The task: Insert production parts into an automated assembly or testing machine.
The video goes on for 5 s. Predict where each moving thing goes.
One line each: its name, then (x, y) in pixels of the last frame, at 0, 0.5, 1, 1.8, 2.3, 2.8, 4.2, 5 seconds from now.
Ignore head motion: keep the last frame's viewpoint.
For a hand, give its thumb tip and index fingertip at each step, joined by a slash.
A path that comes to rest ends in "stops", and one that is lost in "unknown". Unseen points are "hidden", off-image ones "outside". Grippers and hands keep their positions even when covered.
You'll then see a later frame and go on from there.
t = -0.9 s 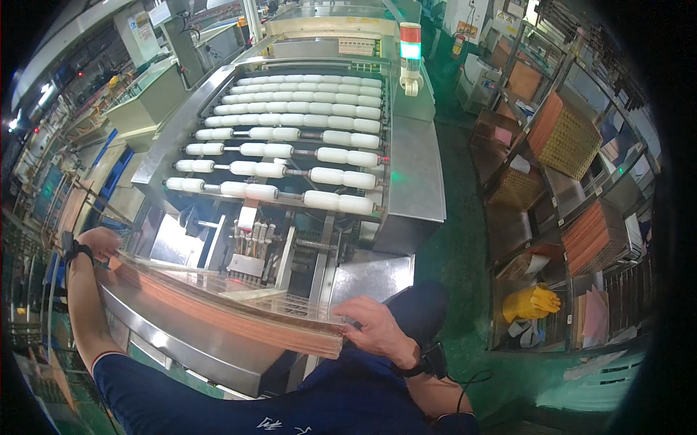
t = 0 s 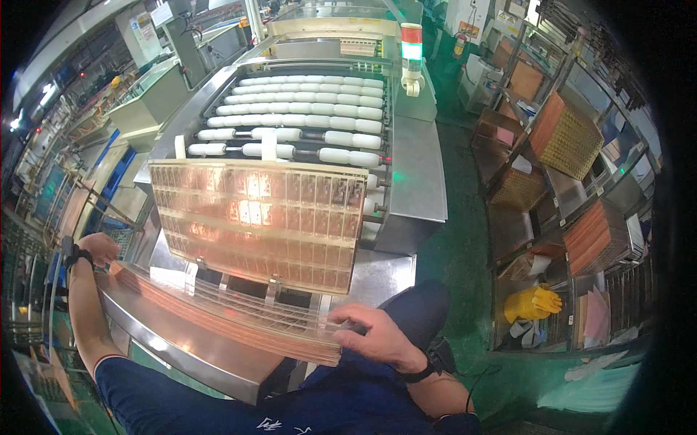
stack of copper circuit panels: (218, 315) (209, 322) (206, 325) (213, 320) stops
left hand: (117, 247)/(114, 255) (99, 270)/(100, 272) (96, 278)/(99, 279) (110, 257)/(107, 261) (110, 252)/(106, 258) stops
right hand: (335, 336)/(331, 317) (328, 344)/(321, 326) (326, 334)/(321, 320) (338, 317)/(335, 314) (335, 330)/(329, 318) stops

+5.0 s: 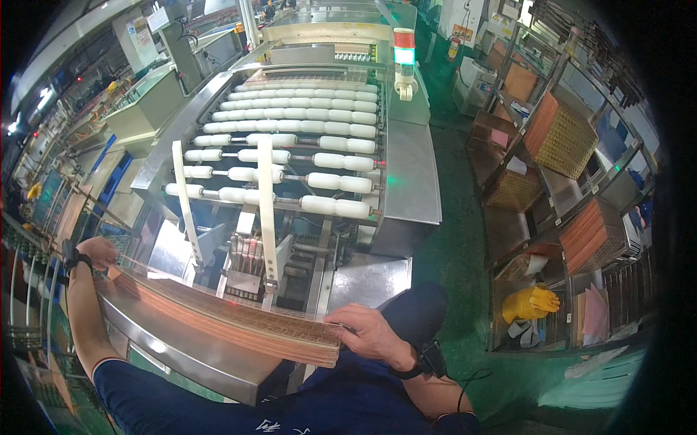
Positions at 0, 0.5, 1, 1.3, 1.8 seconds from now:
left hand: (116, 251)/(115, 258) (112, 264)/(113, 260) (108, 263)/(110, 262) (114, 265)/(115, 264) (126, 263)/(124, 265)

